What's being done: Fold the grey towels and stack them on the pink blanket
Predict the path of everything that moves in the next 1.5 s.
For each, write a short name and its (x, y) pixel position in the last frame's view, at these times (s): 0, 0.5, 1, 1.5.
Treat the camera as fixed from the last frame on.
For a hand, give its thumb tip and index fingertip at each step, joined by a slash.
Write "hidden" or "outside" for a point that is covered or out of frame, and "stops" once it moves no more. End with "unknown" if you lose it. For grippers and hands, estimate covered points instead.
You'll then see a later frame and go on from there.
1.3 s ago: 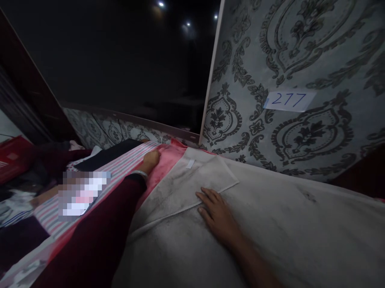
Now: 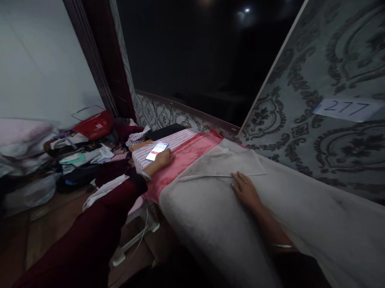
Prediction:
grey towel: (277, 204) (277, 204) (272, 226) (266, 222)
left hand: (173, 156)/(170, 155) (186, 160)/(187, 158) (228, 165)/(229, 166) (211, 144)/(210, 142)
right hand: (232, 184)/(230, 175) (278, 255)/(274, 235) (301, 269)/(298, 249) unknown

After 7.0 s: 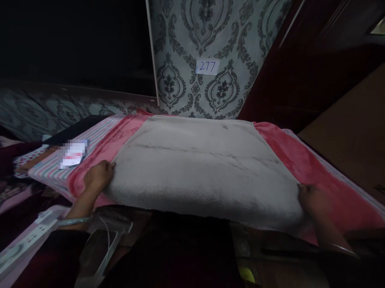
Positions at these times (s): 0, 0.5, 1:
right hand: (301, 185)/(303, 189) (306, 190)/(305, 194) (241, 176)/(241, 167)

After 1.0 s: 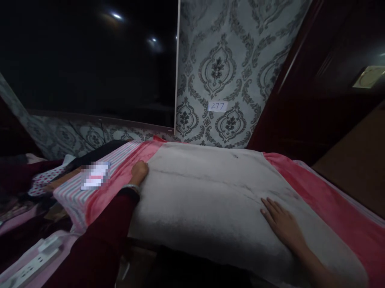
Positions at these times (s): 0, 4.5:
right hand: (262, 211)/(260, 200) (301, 194)/(297, 189)

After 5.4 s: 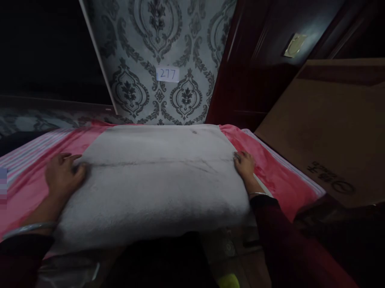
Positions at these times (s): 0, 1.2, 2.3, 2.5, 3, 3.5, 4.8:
grey towel: (161, 172) (171, 177) (165, 176) (158, 174) (154, 170) (156, 172) (164, 181)
left hand: (87, 163)/(84, 158) (111, 169)/(110, 170) (99, 163)/(98, 166) (96, 162)/(94, 165) (100, 160)/(98, 166) (104, 163)/(102, 165) (77, 171)/(72, 176)
right hand: (235, 158)/(234, 154) (209, 162)/(208, 164) (212, 158)/(211, 161) (214, 156)/(212, 159) (221, 155)/(217, 152) (230, 160)/(226, 157) (247, 162)/(242, 159)

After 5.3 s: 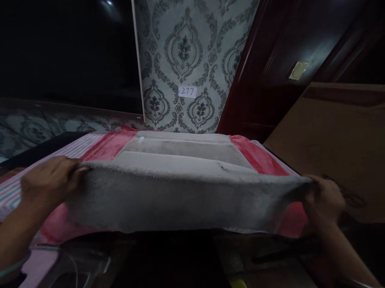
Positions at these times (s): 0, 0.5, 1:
grey towel: (189, 188) (184, 185) (193, 132)
right hand: (306, 185)/(299, 178) (321, 141)/(313, 138) (305, 136)/(300, 132)

